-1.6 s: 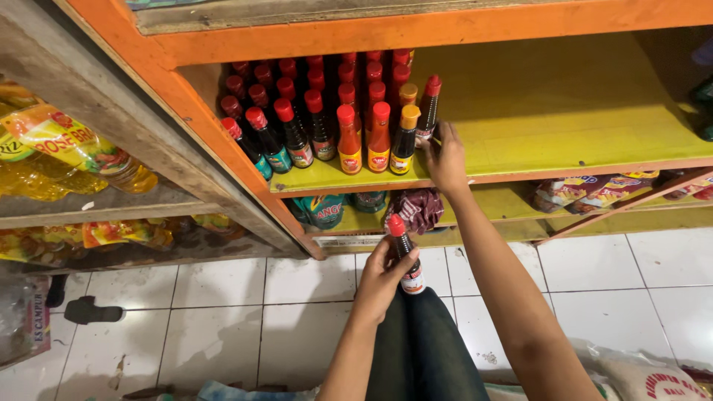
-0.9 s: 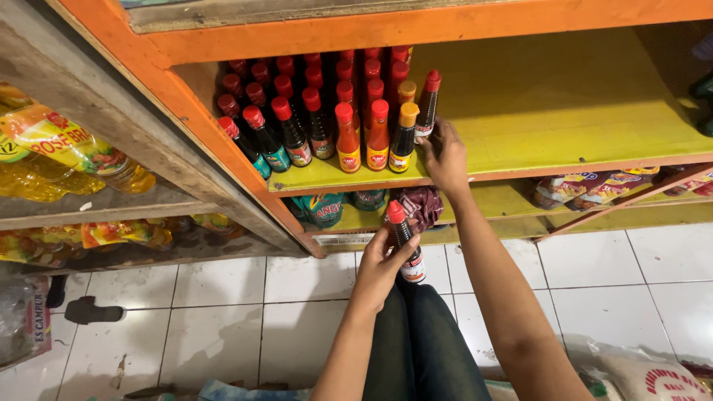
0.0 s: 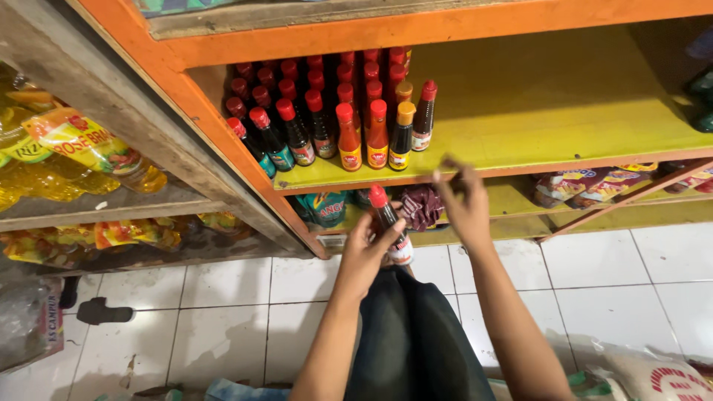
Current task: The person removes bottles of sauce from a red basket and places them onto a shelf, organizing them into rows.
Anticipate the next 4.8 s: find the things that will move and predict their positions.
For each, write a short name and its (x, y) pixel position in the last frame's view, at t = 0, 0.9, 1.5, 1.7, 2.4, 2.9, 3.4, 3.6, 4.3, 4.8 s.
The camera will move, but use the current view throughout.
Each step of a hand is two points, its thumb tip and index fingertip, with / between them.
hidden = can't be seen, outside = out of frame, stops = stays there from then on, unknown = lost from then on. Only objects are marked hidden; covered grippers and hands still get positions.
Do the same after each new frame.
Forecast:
dark sauce bottle with red cap and white label: (391, 225) (432, 140) (427, 137) (427, 136) (425, 134) (423, 134) (426, 132) (425, 142) stops
dark sauce bottle with yellow cap and label: (401, 137) (401, 137) (401, 137) (401, 137) (401, 137) (401, 137) (401, 137) (401, 137) (397, 152) (433, 274)
dark sauce bottle with yellow cap and label: (402, 96) (402, 96) (402, 96) (402, 96) (402, 96) (402, 96) (402, 96) (402, 96) (406, 184) (409, 252)
left hand: (400, 225)/(397, 208) (403, 204)/(395, 181) (413, 211)/(404, 188) (410, 213)/(402, 189) (414, 214)/(408, 193) (413, 214)/(407, 194) (391, 203)/(368, 173) (361, 183)/(325, 153) (371, 199)/(345, 166) (425, 294)/(403, 233)
right hand: (436, 178)/(447, 163) (425, 166)/(436, 143) (418, 164)/(433, 142) (419, 163)/(434, 141) (413, 165)/(429, 144) (413, 165)/(426, 144) (419, 164)/(431, 141) (421, 161)/(438, 140) (400, 128)/(407, 110) (439, 239)/(441, 217)

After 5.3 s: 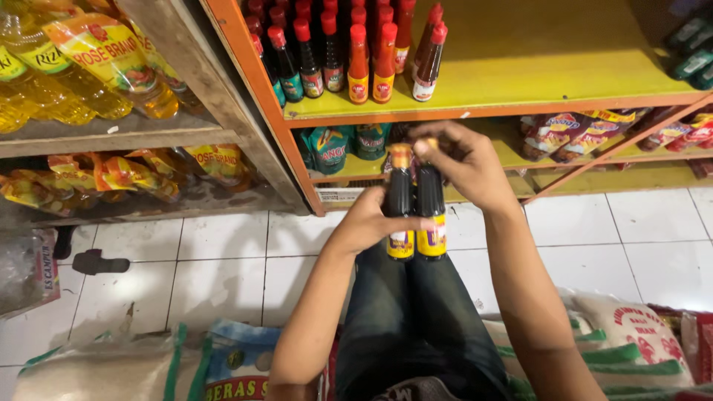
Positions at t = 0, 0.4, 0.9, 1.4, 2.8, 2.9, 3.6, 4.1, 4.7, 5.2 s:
dark sauce bottle with red cap and white label: (427, 39) (427, 39) (427, 39) (427, 39) (427, 39) (427, 39) (427, 39) (427, 39) (451, 37) (515, 36)
dark sauce bottle with red cap and white label: (429, 65) (429, 65) (429, 65) (429, 65) (429, 65) (429, 65) (429, 65) (429, 65) (456, 51) (525, 52)
dark sauce bottle with yellow cap and label: (430, 203) (420, 191) (429, 196) (422, 203) (710, 65) outside (680, 72) stops
dark sauce bottle with yellow cap and label: (400, 203) (390, 200) (398, 205) (389, 206) (648, 49) (656, 47) (660, 59) stops
left hand: (428, 227)/(427, 200) (420, 218)/(421, 194) (427, 226)/(426, 196) (424, 219)/(417, 195) (695, 55)/(687, 26) (701, 52)/(685, 23) (638, 73)/(644, 25) (426, 128)/(410, 97) (394, 95)/(366, 52) (399, 74)/(391, 10)
right hand: (423, 148)/(414, 140) (452, 216)/(442, 187) (439, 257)/(446, 197) (421, 260)/(428, 214) (694, 68)/outside (697, 68)/outside (652, 101)/(672, 88) (450, 89)/(480, 56) (438, 65)/(455, 44) (493, 57)/(515, 49)

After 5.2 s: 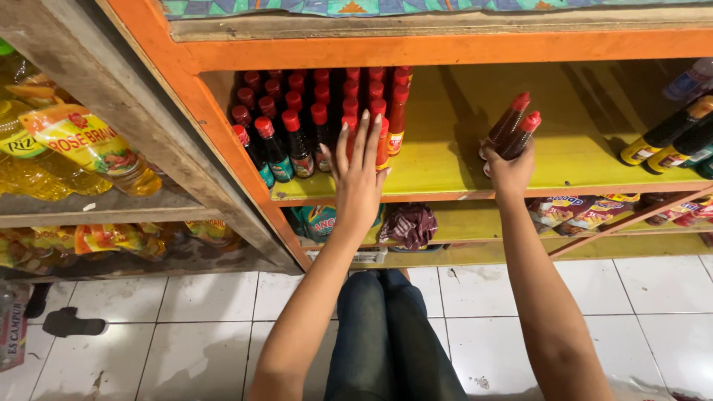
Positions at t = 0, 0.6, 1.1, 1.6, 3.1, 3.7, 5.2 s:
red chili sauce bottle with yellow label: (397, 120) (397, 115) (415, 131) (415, 140) stops
left hand: (388, 172)/(376, 120) (378, 169)/(377, 120) (347, 176)/(323, 154) (357, 177)/(337, 160) (353, 177)/(332, 159) (355, 177)/(333, 157) (350, 190)/(330, 168)
right hand: (484, 144)/(506, 137) (389, 135)/(401, 117) (412, 144)/(430, 127) (359, 174)/(380, 138) (363, 175)/(375, 142) (363, 177)/(376, 143) (359, 193)/(386, 151)

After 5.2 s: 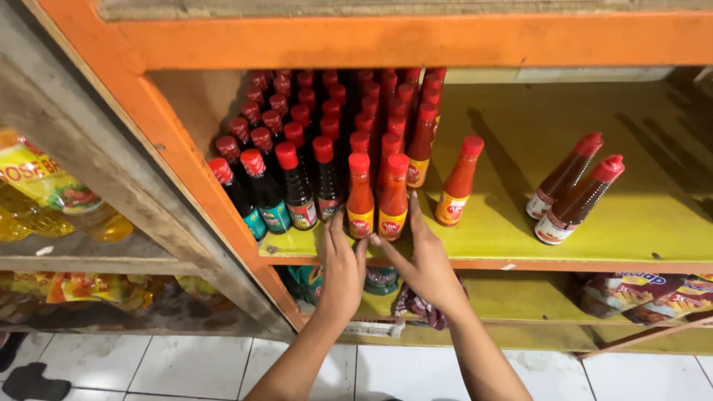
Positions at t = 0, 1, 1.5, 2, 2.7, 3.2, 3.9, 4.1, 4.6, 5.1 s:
red chili sauce bottle with yellow label: (458, 182) (507, 189) (502, 203) (523, 200) (584, 240) stops
red chili sauce bottle with yellow label: (420, 147) (420, 147) (420, 147) (470, 168) (487, 174) (534, 165) (503, 197) stops
red chili sauce bottle with yellow label: hidden hidden hidden (428, 148) (428, 148) (428, 148) (439, 153) (473, 161) (478, 162) (482, 164)
left hand: (366, 236)/(341, 206) (407, 239)/(382, 213) (408, 230)/(388, 200) (413, 219)/(388, 176) (412, 209)/(393, 170) (411, 203)/(393, 166) (402, 212)/(383, 179) (398, 208)/(374, 178) (399, 202)/(373, 172) (395, 202)/(373, 170)
right hand: (378, 239)/(414, 186) (479, 203)/(518, 178) (411, 177)/(429, 153) (452, 196)/(481, 188) (461, 198)/(501, 171) (502, 189)/(556, 163) (430, 182)/(447, 173) (458, 182)/(479, 174) (467, 191)/(476, 189) (465, 181)/(470, 183)

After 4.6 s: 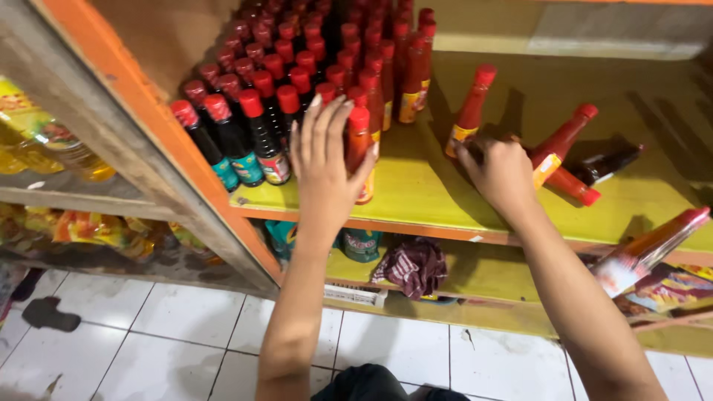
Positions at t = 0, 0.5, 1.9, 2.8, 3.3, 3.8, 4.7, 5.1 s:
left hand: (375, 145)/(345, 104) (371, 146)/(345, 103) (381, 167)/(338, 124) (379, 171)/(370, 134) (335, 170)/(297, 137) (324, 173)/(305, 142) (394, 182)/(385, 152) (442, 141)/(420, 96)
right hand: (455, 147)/(466, 147) (453, 133)/(458, 137) (396, 97)/(364, 105) (373, 113)/(346, 122) (402, 127)/(379, 116) (374, 135)/(372, 126) (423, 152)/(426, 124) (466, 132)/(485, 104)

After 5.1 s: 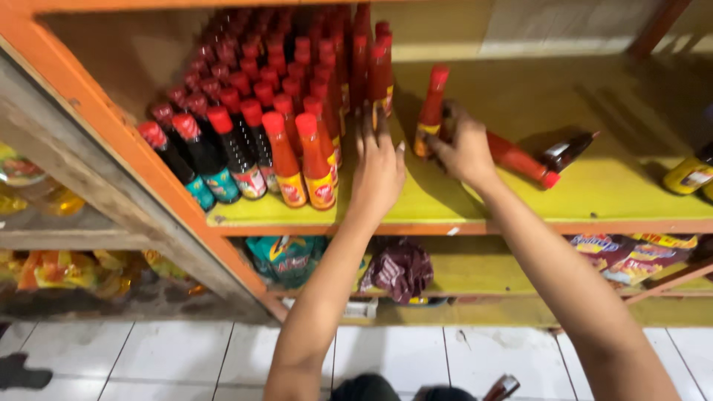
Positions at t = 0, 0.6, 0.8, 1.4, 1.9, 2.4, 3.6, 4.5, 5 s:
red chili sauce bottle with yellow label: (430, 113) (451, 113) (453, 121) (457, 107) stops
red chili sauce bottle with yellow label: (379, 80) (371, 76) (368, 85) (366, 121) (367, 119) (368, 115) (362, 150) (352, 160) (351, 161)
red chili sauce bottle with yellow label: hidden (380, 70) (380, 70) (380, 70) (384, 74) (364, 76) (371, 90) (362, 90) (352, 91)
left hand: (402, 146)/(376, 106) (388, 103)/(355, 81) (382, 103)/(353, 88) (378, 143)/(352, 122) (380, 146)/(350, 125) (380, 145)/(349, 120) (380, 176)/(344, 154) (365, 189)/(333, 163) (366, 189)/(333, 165)
right hand: (424, 136)/(437, 109) (444, 135)/(460, 101) (447, 142)/(461, 108) (402, 120)/(414, 82) (379, 107)/(387, 97) (370, 112)/(378, 87) (370, 125)/(381, 102) (368, 133)/(375, 119) (358, 132)/(367, 116)

